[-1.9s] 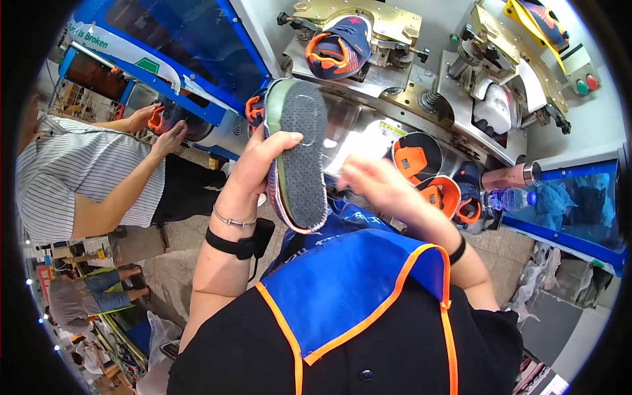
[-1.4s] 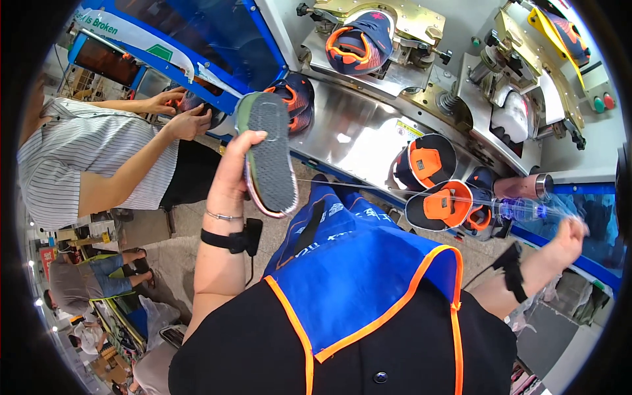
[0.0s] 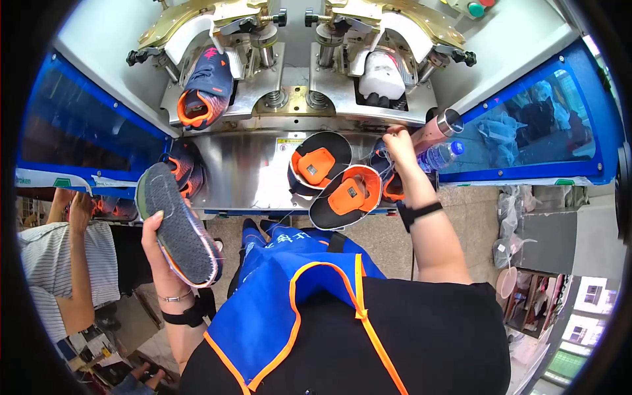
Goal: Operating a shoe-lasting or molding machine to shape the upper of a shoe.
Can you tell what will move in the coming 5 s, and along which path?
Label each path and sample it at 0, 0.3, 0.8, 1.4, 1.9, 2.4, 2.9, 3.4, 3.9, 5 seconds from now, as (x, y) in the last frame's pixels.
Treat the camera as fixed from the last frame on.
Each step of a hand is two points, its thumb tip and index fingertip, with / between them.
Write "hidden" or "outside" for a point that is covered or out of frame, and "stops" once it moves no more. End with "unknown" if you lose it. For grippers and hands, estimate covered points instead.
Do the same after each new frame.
navy shoe upper with gray insole: (182, 227) (204, 219) (211, 215) (195, 215) (189, 207) (194, 210) (183, 220) (191, 223) (254, 246) (335, 368)
green shoe last: (146, 200) (169, 190) (178, 187) (157, 192) (151, 193) (153, 194) (146, 202) (155, 200) hidden hidden
white thread: (363, 163) hidden hidden hidden hidden hidden (318, 211) (354, 156) (233, 130) hidden
small thread snips: hidden hidden hidden (369, 150) (258, 232) (249, 221) (333, 168) hidden hidden hidden
left hand: (156, 213)/(178, 198) (180, 201)/(205, 195) (188, 197)/(211, 190) (172, 198)/(190, 187) (165, 195)/(180, 182) (170, 196)/(186, 183) (159, 205)/(175, 190) (166, 205)/(186, 194) (192, 243)/(267, 180) (312, 377)/(321, 323)
right hand: (386, 132)/(384, 132) (358, 128)/(367, 99) (374, 124)/(384, 114) (368, 162)/(353, 157) (272, 234)/(274, 235) (262, 229)/(275, 235) (336, 155)/(327, 172) (374, 131)/(365, 135) (253, 36)/(283, 83) (458, 235)/(455, 240)

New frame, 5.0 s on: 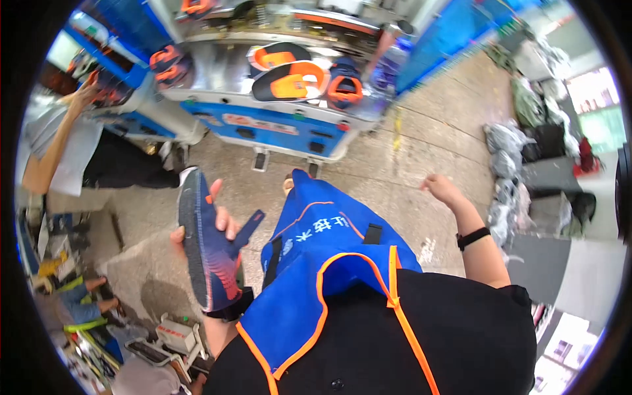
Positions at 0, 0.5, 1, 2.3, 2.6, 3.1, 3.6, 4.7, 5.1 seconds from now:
navy shoe upper with gray insole: (209, 245) (248, 215) (308, 169) (327, 211) (282, 211) (292, 246) (208, 200) (171, 83) (121, 51)
green shoe last: hidden hidden hidden hidden (237, 220) (275, 217) (220, 160) (200, 64) (180, 41)
left hand: (174, 228)/(218, 182) (221, 185)/(253, 155) (278, 147)/(294, 131) (295, 209)/(317, 196) (257, 212)/(261, 197) (254, 227)/(254, 219) (212, 199)/(177, 191) (161, 79)/(166, 78) (119, 36)/(132, 28)
right hand: (424, 180)/(420, 187) (518, 96)/(515, 92) outside (468, 10)/(466, 13) (442, 132)/(441, 137) (288, 231)/(275, 204) (215, 157)/(209, 173) (219, 66)/(221, 48) (191, 31)/(194, 29)

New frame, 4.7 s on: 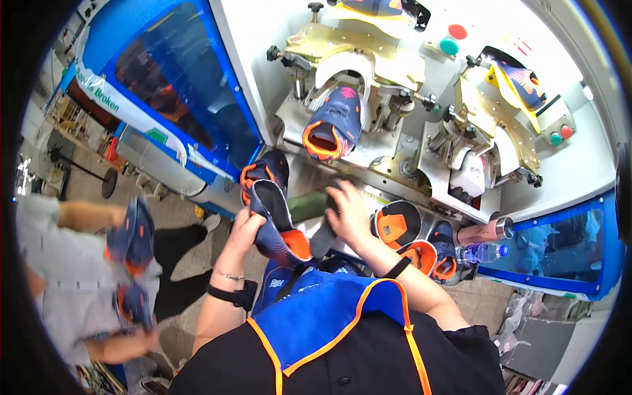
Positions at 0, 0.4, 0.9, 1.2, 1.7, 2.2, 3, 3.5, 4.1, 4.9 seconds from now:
navy shoe upper with gray insole: (276, 227) (221, 198) (183, 218) (185, 223) (206, 224) (240, 185) (258, 209) (292, 192) (289, 189) (294, 193)
navy and orange shoe upper: (333, 124) (333, 124) (342, 124) (329, 149) (439, 250) (449, 253) stops
navy and orange shoe upper: (373, 6) (373, 6) (373, 6) (373, 6) (373, 6) (373, 6) (324, 105) (340, 119) (334, 115) (339, 123)
left hand: (263, 219)/(267, 214) (210, 162)/(229, 150) (179, 228)/(196, 205) (178, 235)/(198, 216) (203, 232)/(225, 212) (242, 127)/(251, 147) (282, 158)/(307, 163) (306, 151)/(324, 158) (305, 147)/(315, 157) (305, 148)/(323, 154)
right hand: (328, 210)/(333, 188) (313, 176)/(316, 174) (320, 169)/(332, 156) (316, 195)/(334, 179) (424, 274)/(439, 273) (462, 236)/(472, 240) (307, 149)/(318, 147) (317, 149)/(330, 129) (319, 144)/(329, 132) (320, 152)/(334, 146)

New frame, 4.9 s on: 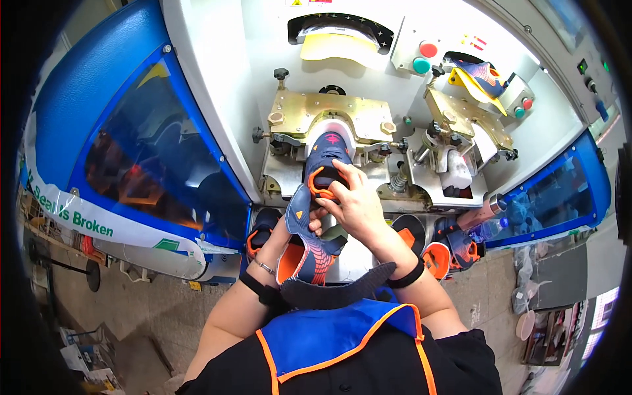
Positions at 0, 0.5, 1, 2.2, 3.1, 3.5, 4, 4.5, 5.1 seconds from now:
navy shoe upper with gray insole: (306, 247) (301, 244) (338, 218) (387, 189) (330, 52) (325, 40) (327, 35) (344, 34) (335, 35)
left hand: (301, 200)/(320, 201) (299, 203)/(317, 205) (315, 204)/(329, 172) (374, 208)/(368, 184) (345, 72)/(324, 32) (342, 49)/(310, 25) (350, 47)/(314, 23) (376, 67)/(358, 27) (397, 265)/(402, 255)
right hand: (322, 201)/(334, 191) (325, 207)/(331, 196) (334, 249)/(336, 214) (411, 155)/(413, 143) (358, 42)/(361, 37) (354, 47)/(352, 41) (388, 91)/(388, 80) (390, 237)/(386, 234) (447, 293)/(445, 284)

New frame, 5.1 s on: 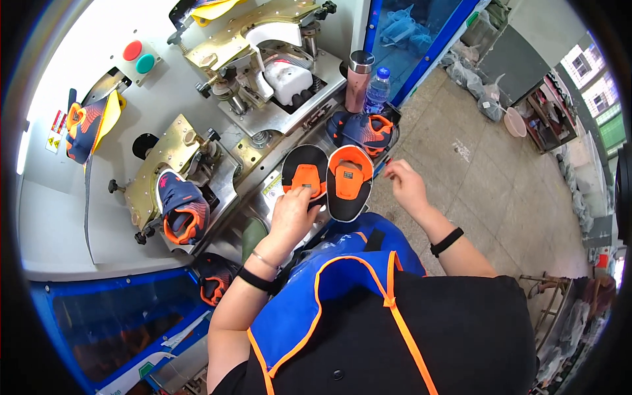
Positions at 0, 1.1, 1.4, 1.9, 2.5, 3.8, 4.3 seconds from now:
navy and orange shoe upper: outside outside outside outside outside (324, 103) (292, 82)
navy and orange shoe upper: (304, 174) (288, 200) stops
navy and orange shoe upper: (349, 183) (345, 161) (364, 130) (363, 130) (362, 126) hidden (364, 135)
left hand: (316, 206)/(311, 195) (349, 194)/(324, 178) (367, 132)/(343, 142) (347, 168)/(323, 164) (347, 173)/(341, 169) (325, 176)/(322, 168) (300, 104)/(305, 103)
right hand: (395, 182)/(385, 176) (365, 149)/(364, 162) (397, 120)/(384, 123) (382, 138)/(382, 122) (382, 138)/(384, 109) (348, 138)/(355, 125) (311, 98)/(304, 74)

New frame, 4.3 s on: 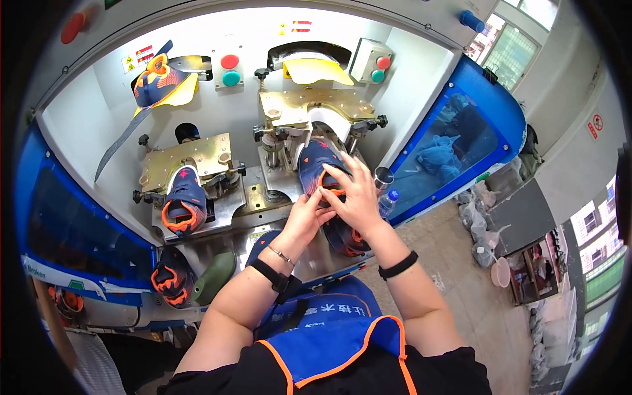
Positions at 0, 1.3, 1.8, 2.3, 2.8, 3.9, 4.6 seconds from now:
green shoe last: (214, 277) (214, 277) (214, 277) (214, 277) (225, 264) (249, 250) (277, 246)
navy and orange shoe upper: (263, 247) (263, 247) (263, 247) (263, 247) (268, 258) (316, 59) (314, 57)
left hand: (317, 187)/(322, 188) (314, 185)/(322, 189) (314, 193)/(320, 199) (320, 216)/(318, 221) (225, 282)/(211, 271) (256, 264)/(249, 250) (282, 263)/(268, 244)
right hand: (328, 189)/(332, 167) (320, 182)/(320, 166) (319, 185)/(319, 171) (325, 187)/(323, 172) (276, 289)/(272, 278) (334, 55)/(347, 47) (289, 195)/(283, 196)

